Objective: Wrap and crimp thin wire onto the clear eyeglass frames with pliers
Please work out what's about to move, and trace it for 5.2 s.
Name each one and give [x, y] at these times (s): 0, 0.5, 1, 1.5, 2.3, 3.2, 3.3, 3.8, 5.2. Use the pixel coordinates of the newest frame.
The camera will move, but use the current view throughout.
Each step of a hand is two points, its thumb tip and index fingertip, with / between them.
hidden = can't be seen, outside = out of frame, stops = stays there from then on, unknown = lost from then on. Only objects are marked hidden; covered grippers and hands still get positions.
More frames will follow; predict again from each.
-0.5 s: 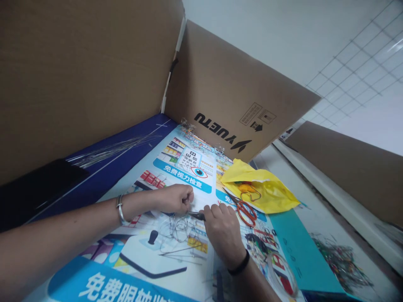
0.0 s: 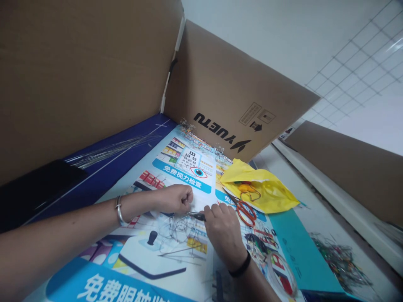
dark needle-nose pliers: [200, 216] [199, 216] [198, 216] [201, 214] [200, 214] [207, 211] stops
left hand: [185, 209]/[189, 204] [184, 209]/[189, 205] [184, 209]/[189, 206] [187, 208]/[190, 201] [187, 206]/[190, 201] [190, 202]/[193, 198] [189, 202]/[192, 198] [192, 207]/[193, 202] [191, 204]/[193, 203]
right hand: [206, 213]/[207, 216] [206, 213]/[206, 218] [207, 215]/[205, 219] [208, 215]/[206, 216] [207, 214]/[206, 216] [211, 209]/[208, 209] [211, 208]/[210, 206] [210, 210]/[205, 210] [211, 207]/[213, 211]

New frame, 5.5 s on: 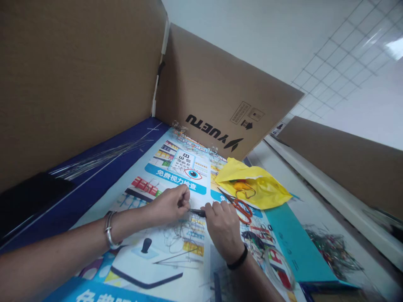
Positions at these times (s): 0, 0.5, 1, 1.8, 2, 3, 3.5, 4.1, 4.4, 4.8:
dark needle-nose pliers: [200, 213] [201, 213] [202, 214] [202, 213] [201, 213] [203, 212] [206, 212] [206, 207] stops
looped silver wire frame: [178, 231] [180, 229] [180, 230] [180, 229] [180, 229] [184, 226] [185, 218] stops
left hand: [186, 207]/[186, 203] [188, 209]/[189, 207] [187, 210]/[189, 217] [186, 209]/[188, 215] [186, 208]/[186, 215] [188, 210]/[187, 214] [189, 201]/[185, 205] [190, 203]/[186, 208] [187, 204]/[184, 209] [183, 207]/[187, 207]
right hand: [205, 208]/[208, 212] [205, 208]/[204, 208] [205, 207]/[206, 206] [206, 208]/[206, 208] [205, 207]/[206, 206] [209, 210]/[202, 210] [210, 208]/[208, 208] [212, 203]/[211, 200] [211, 203]/[211, 203] [211, 205]/[209, 206]

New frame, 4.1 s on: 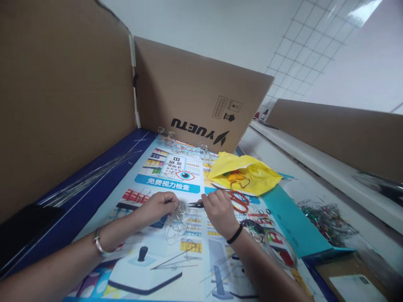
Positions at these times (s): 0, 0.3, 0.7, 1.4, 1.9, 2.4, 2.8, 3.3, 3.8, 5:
dark needle-nose pliers: [198, 205] [199, 204] [199, 204] [198, 205] [196, 207] [199, 205] [194, 208] [195, 210] [194, 212] [192, 214]
right hand: [203, 200]/[203, 197] [202, 199]/[204, 200] [203, 202]/[202, 203] [202, 204]/[202, 206] [200, 205]/[199, 207] [192, 209]/[194, 211] [190, 212]/[192, 218] [191, 214]/[191, 214] [189, 215]/[189, 215] [191, 216]/[187, 217]

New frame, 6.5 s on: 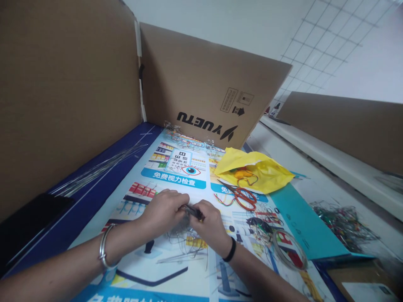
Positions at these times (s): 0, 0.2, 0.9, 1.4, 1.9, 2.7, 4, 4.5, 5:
looped silver wire frame: [182, 229] [182, 229] [183, 229] [182, 222] [183, 221] [183, 223] stops
left hand: [178, 207]/[181, 212] [178, 208]/[181, 212] [182, 205]/[184, 208] [183, 198]/[184, 203] [180, 198]/[181, 203] [183, 200]/[182, 205] [185, 202]/[187, 206] [184, 203]/[187, 208] [185, 203]/[188, 209]
right hand: [196, 215]/[191, 214] [196, 217]/[192, 215] [195, 215]/[190, 214] [191, 210]/[191, 211] [204, 208]/[202, 205] [200, 213]/[200, 212] [201, 213]/[202, 213] [204, 212]/[203, 214] [204, 212]/[203, 214]

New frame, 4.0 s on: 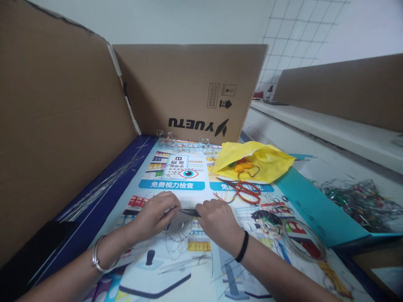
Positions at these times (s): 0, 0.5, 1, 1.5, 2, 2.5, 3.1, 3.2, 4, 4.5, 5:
dark needle-nose pliers: [192, 212] [192, 212] [192, 211] [194, 208] [195, 208] [192, 209] [189, 207] [189, 207] [191, 205] [205, 199] [206, 199]
looped silver wire frame: [178, 229] [179, 229] [179, 230] [180, 225] [178, 219] [178, 224] [179, 225] [179, 225] [181, 222] [180, 212] [180, 215]
left hand: [177, 207]/[180, 211] [176, 209]/[180, 214] [177, 209]/[181, 214] [176, 205]/[180, 207] [170, 204]/[176, 205] [172, 208]/[176, 212] [175, 208]/[178, 212] [174, 209]/[177, 214] [175, 204]/[177, 207] [173, 194]/[176, 198] [176, 204]/[176, 199]
right hand: [200, 215]/[201, 215] [202, 214]/[201, 216] [203, 213]/[202, 216] [203, 210]/[201, 212] [203, 208]/[202, 209] [206, 208]/[202, 211] [203, 208]/[200, 211] [203, 208]/[199, 210] [203, 208]/[201, 209] [200, 201]/[201, 195] [200, 201]/[204, 201]

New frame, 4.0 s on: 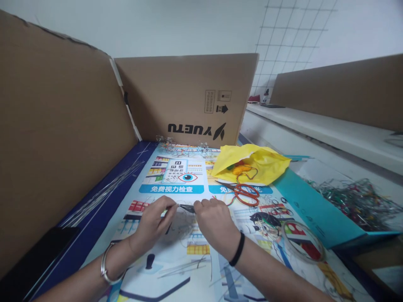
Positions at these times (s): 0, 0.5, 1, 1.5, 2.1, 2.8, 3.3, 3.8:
dark needle-nose pliers: [190, 208] [204, 203] [205, 202] [201, 206] [203, 204] [203, 205] [204, 204] [197, 207]
looped silver wire frame: [179, 225] [179, 215] [179, 218] [178, 219] [178, 205] stops
short thin silver wire: hidden hidden hidden hidden hidden [192, 233] [187, 231] [187, 216]
left hand: [174, 207]/[175, 210] [172, 197]/[175, 201] [175, 208]/[175, 203] [172, 201]/[173, 204] [174, 241]/[169, 253] [177, 235]/[183, 240] [180, 232]/[183, 237] [181, 220]/[184, 223]
right hand: [202, 210]/[199, 212] [199, 205]/[200, 198] [199, 204]/[203, 204] [194, 212]/[197, 206] [197, 207]/[202, 207] [196, 208]/[200, 207] [197, 208]/[200, 208] [187, 214]/[189, 217]

